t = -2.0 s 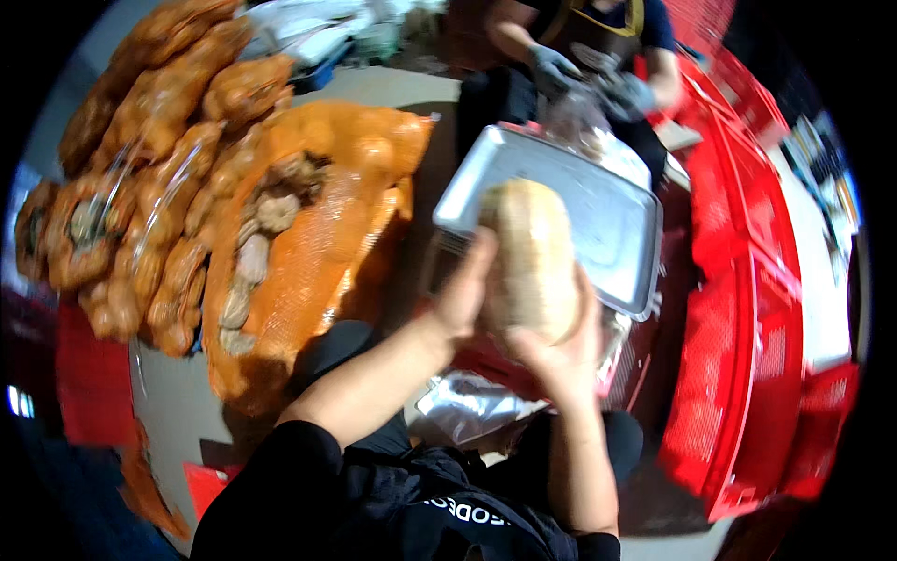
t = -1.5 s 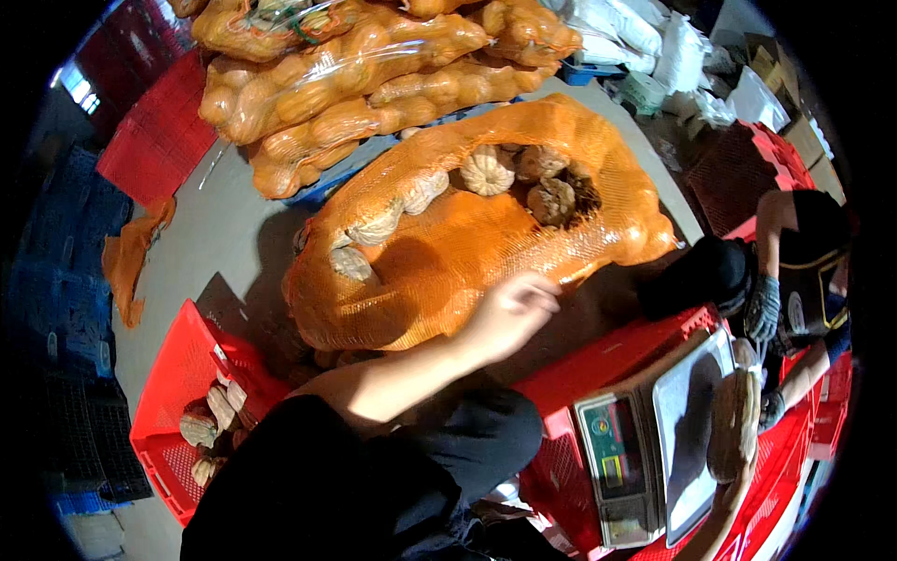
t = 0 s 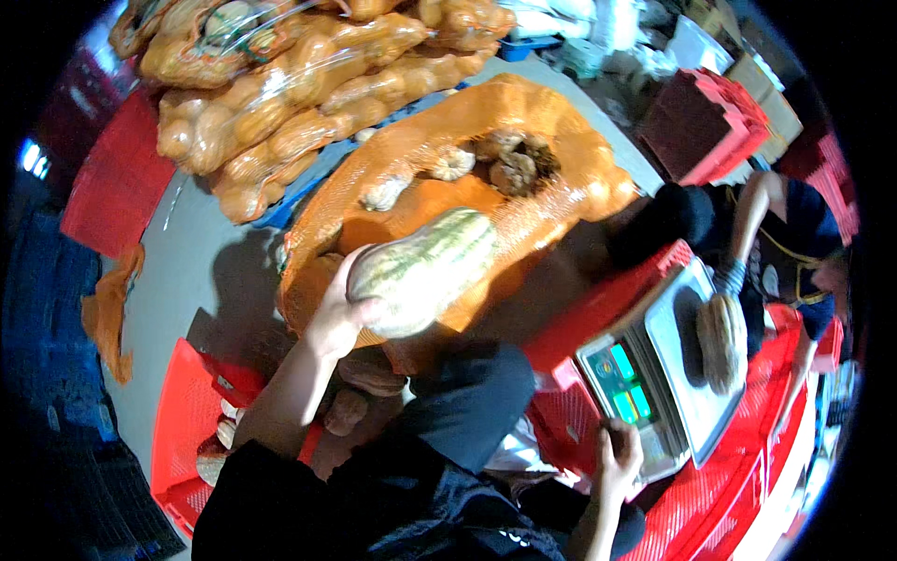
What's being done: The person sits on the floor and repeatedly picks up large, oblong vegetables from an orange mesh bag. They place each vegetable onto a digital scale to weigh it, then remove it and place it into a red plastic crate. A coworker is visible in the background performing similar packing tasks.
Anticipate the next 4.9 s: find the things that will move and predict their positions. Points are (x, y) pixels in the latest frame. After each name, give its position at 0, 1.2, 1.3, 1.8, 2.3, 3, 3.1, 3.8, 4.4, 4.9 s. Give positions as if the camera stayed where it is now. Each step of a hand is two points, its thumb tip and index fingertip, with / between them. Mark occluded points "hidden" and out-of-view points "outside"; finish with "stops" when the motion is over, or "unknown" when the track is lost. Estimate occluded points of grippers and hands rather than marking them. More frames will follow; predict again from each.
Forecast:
green-streaked oblong squash: (423, 271) (596, 449) (595, 450) (596, 433) (574, 433) (595, 453) (594, 455) (721, 446) (749, 436) (726, 425)
left hand: (382, 304)/(381, 247) (588, 487)/(601, 421) (584, 491)/(607, 421) (573, 420)/(593, 401) (544, 442)/(591, 396) (581, 426)/(590, 382) (575, 410)/(586, 381) (732, 428)/(732, 400) (594, 399)/(608, 384) (386, 277)/(388, 268)
right hand: (602, 436)/(607, 427) (623, 501)/(577, 468) (620, 492)/(579, 459) (550, 508)/(601, 494) (601, 475)/(544, 448) (568, 510)/(621, 472) (628, 512)/(619, 470) (703, 496)/(705, 463) (746, 472)/(747, 457) (719, 407)/(736, 399)

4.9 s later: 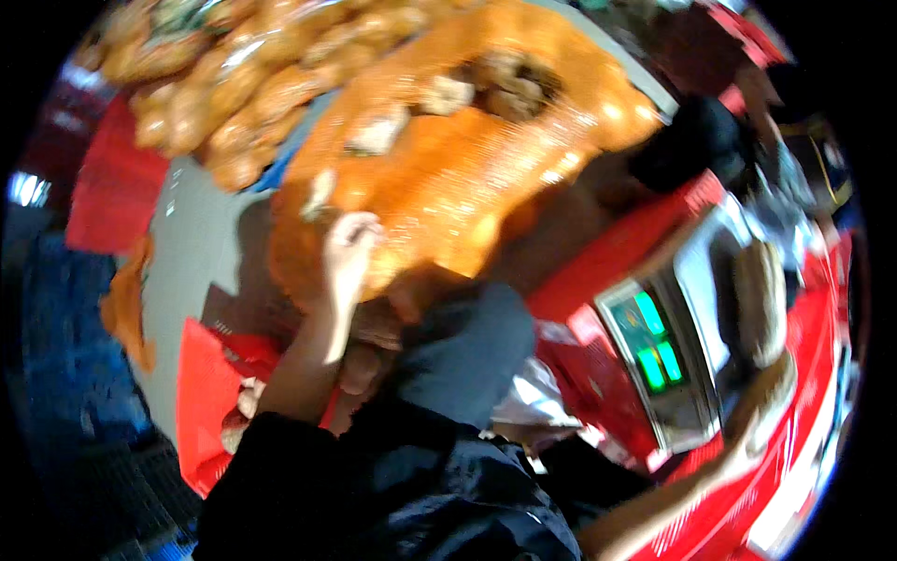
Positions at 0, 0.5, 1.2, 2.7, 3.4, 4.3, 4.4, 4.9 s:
green-streaked oblong squash: (761, 400) (763, 407) (763, 407) (763, 407) (763, 407) (772, 391) (765, 396) (725, 476)
clear plastic bag: hidden hidden (509, 390) (596, 441) (578, 467) (593, 456) (571, 471) (588, 497)
left hand: (373, 228)/(374, 217) (415, 321)/(419, 317) (421, 318)/(421, 300) (568, 454)/(580, 438) (544, 492)/(552, 476) (549, 454)/(574, 450) (547, 458)/(565, 461) (627, 473)/(628, 463)
right hand: (755, 376)/(773, 368) (515, 409)/(523, 394) (515, 404)/(512, 403) (779, 460)/(788, 446) (745, 485)/(751, 471) (740, 397)/(780, 409) (753, 402)/(779, 410) (711, 527)/(722, 474)

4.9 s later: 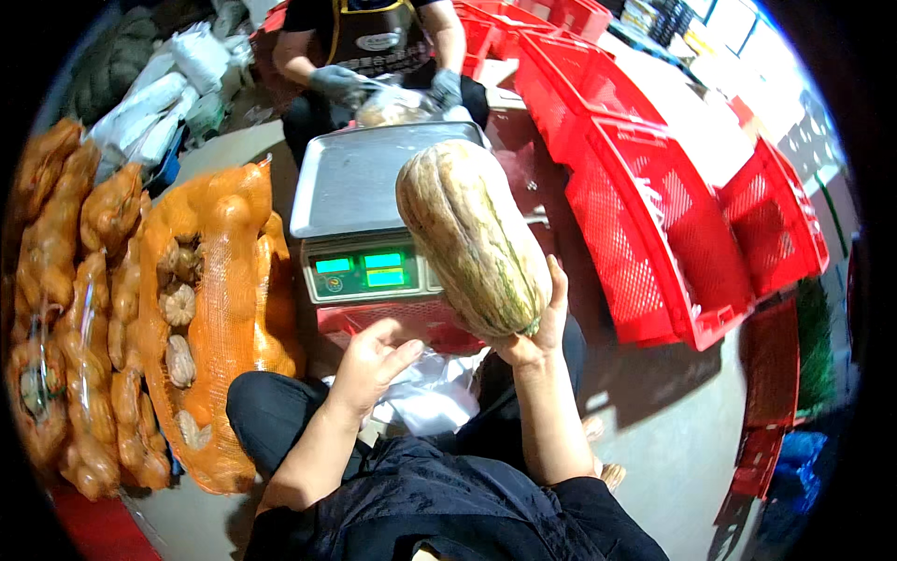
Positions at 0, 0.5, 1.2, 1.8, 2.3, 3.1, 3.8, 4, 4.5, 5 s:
green-streaked oblong squash: (472, 238) (672, 399) (630, 456) (603, 458) (616, 469) (623, 436) hidden hidden hidden hidden
mottled squash with green stem: hidden hidden hidden hidden hidden hidden hidden hidden (170, 262) (164, 299)
clear plastic bag: (428, 393) (630, 456) (573, 498) (545, 497) (573, 510) (398, 394) (398, 437) (375, 416) (404, 361) (416, 375)
left hand: (421, 348)/(420, 342) (672, 421)/(647, 390) (608, 466)/(613, 450) (593, 454)/(582, 442) (614, 480)/(601, 456) (361, 324)/(353, 308) (395, 435)/(404, 431) (331, 423)/(337, 398) (172, 256)/(161, 265) (154, 298)/(165, 293)
right hand: (561, 258)/(490, 238) (649, 448)/(675, 417) (647, 504)/(616, 470) (579, 514)/(630, 471) (595, 503)/(629, 467) (621, 426)/(614, 429) (472, 439)/(466, 368) (404, 435)/(381, 401) (407, 392)/(408, 379) (426, 399)/(425, 387)

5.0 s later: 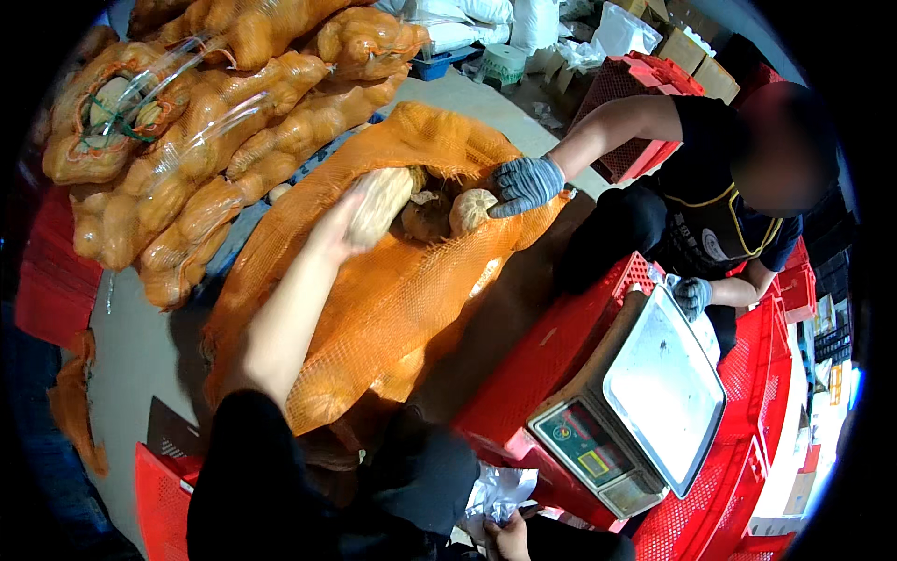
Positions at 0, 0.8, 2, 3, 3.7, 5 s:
mottled squash with green stem: (376, 206) (694, 361) (687, 381) (668, 359) (669, 461) (592, 482)
clear plastic bag: (498, 498) (507, 528) (533, 560) (549, 536) outside (562, 545)
left hand: (364, 189)/(377, 194) (674, 381)/(682, 324) outside/(530, 535) (679, 397)/(708, 329) (690, 516)/(716, 429) (636, 455)/(639, 449)
right hand: (485, 521)/(492, 511) (492, 526)/(493, 511) outside outside/(548, 546) (637, 542)/(633, 476) (619, 520)/(572, 469)

